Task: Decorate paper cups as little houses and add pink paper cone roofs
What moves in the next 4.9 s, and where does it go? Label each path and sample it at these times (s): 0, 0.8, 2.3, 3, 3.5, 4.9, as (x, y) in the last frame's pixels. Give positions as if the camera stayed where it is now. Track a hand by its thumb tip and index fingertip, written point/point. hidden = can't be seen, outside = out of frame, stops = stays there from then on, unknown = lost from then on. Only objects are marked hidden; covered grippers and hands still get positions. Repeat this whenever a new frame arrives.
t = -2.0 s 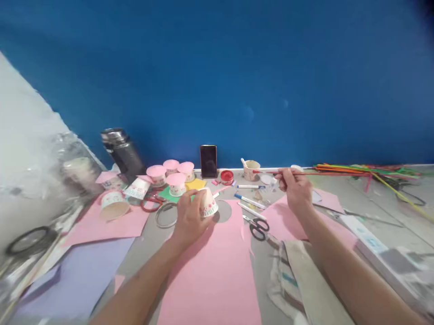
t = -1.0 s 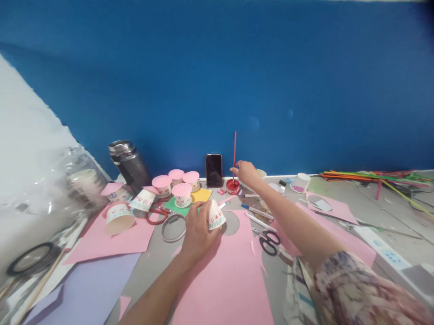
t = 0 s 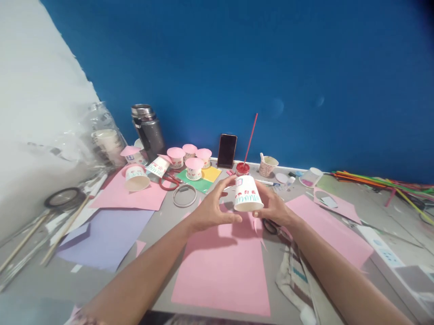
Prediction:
white paper cup with drawn door and windows: (247, 194) (238, 196) (233, 193) (234, 197) stops
long red paintbrush: (250, 140) (250, 140) (293, 183) (294, 188) (295, 188) (297, 196)
left hand: (243, 218)/(239, 176) (233, 210)/(237, 184) (234, 206)/(230, 183) (238, 210)/(233, 185) (241, 211)/(236, 187) (242, 212)/(237, 187)
right hand: (253, 214)/(244, 178) (248, 218)/(245, 180) (281, 181)/(278, 185) (273, 186)/(273, 192) (277, 187)/(275, 194) (276, 197)/(273, 200)

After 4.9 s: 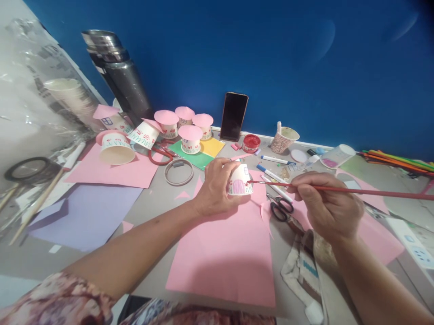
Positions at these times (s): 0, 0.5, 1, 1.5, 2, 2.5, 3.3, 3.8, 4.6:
long red paintbrush: (342, 190) (345, 185) (345, 176) (347, 176) (355, 173) (356, 174) (357, 175) (355, 179) (356, 181)
right hand: (298, 184)/(292, 187) (305, 179)/(297, 183) (305, 171)/(297, 182) (301, 171)/(295, 180) (311, 168)/(302, 176) (306, 170)/(298, 177) (303, 171)/(296, 180) (302, 175)/(296, 183) (306, 173)/(298, 183)

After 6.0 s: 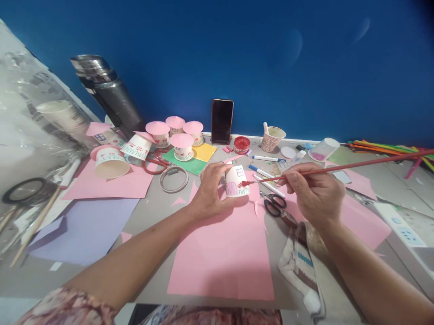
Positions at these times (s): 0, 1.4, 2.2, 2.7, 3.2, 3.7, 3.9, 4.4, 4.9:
white paper cup with drawn door and windows: (237, 181) (225, 171) (221, 177) (221, 177) (222, 176) (222, 166) (219, 163) (215, 163) (221, 164)
long red paintbrush: (334, 169) (340, 134) (329, 144) (329, 143) (336, 138) (350, 103) (295, 89) (248, 105) (250, 100)
left hand: (245, 200)/(235, 168) (221, 187)/(221, 156) (210, 196)/(221, 160) (211, 198)/(221, 159) (211, 196)/(221, 157) (215, 183)/(215, 151) (217, 178)/(210, 151) (215, 178)/(206, 154) (219, 178)/(212, 154)
right hand: (287, 169)/(284, 179) (297, 142)/(289, 148) (292, 164)/(285, 166) (291, 163)/(285, 165) (302, 156)/(294, 159) (295, 119)/(289, 129) (265, 115)/(263, 128) (241, 119)/(245, 125) (272, 176)/(273, 181)

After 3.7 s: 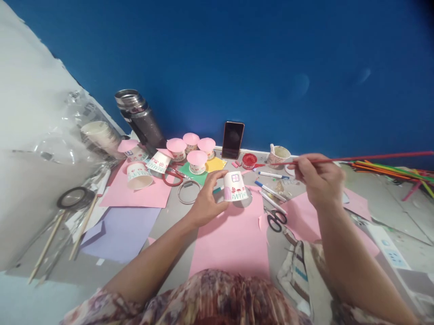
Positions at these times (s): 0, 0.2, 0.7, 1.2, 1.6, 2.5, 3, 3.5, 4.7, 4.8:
white paper cup with drawn door and windows: (235, 187) (231, 182) (228, 181) (233, 183) (236, 190) (243, 193) (240, 193) (241, 193) (236, 185) (237, 189)
long red paintbrush: (342, 160) (301, 129) (259, 129) stops
left hand: (228, 201)/(230, 174) (229, 196)/(224, 172) (227, 195)/(220, 173) (231, 197)/(226, 173) (231, 199)/(232, 179) (239, 204)/(237, 183) (236, 203)/(235, 182) (238, 203)/(236, 182) (235, 201)/(228, 175) (236, 204)/(232, 178)
right hand: (299, 157)/(294, 162) (273, 143)/(272, 152) (251, 139)/(254, 143) (277, 196)/(277, 200) (276, 221)/(278, 212) (303, 190)/(299, 194) (322, 176)/(316, 182) (342, 186)/(331, 191) (249, 200)/(253, 170) (244, 207)/(246, 173)

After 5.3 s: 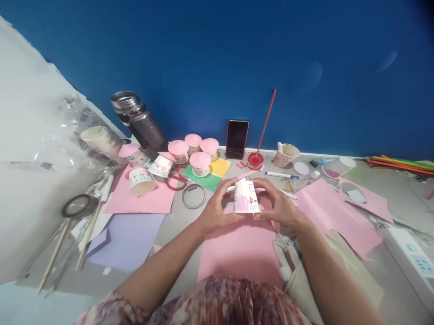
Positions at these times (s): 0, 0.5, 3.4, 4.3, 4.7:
white paper cup with drawn door and windows: (246, 197) (209, 197) (231, 201) stops
left hand: (246, 216)/(241, 181) (208, 207)/(204, 182) unknown
right hand: (252, 217)/(248, 183) (266, 186)/(264, 184) (245, 226)/(249, 238) (235, 235)/(242, 244) (237, 233)/(238, 241)

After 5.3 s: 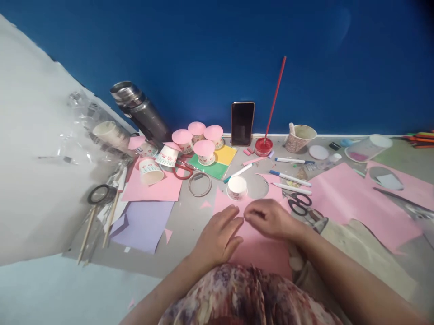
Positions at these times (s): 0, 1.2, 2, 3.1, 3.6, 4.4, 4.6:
white paper cup with drawn door and windows: (237, 188) (237, 188) (237, 188) (237, 188) (238, 187) (234, 177) (236, 176)
white marker pen: (292, 188) (292, 188) (284, 190) (285, 173) stops
left hand: (241, 240)/(241, 221) (253, 289)/(256, 246) (254, 297)/(259, 258) (244, 199)/(238, 169) (243, 190)/(239, 176) (242, 181)/(237, 157) (240, 182)/(238, 160)
right hand: (249, 212)/(248, 219) (300, 178)/(298, 179) (283, 191)/(278, 175) (286, 186)/(277, 181) (285, 188)/(276, 184) stops

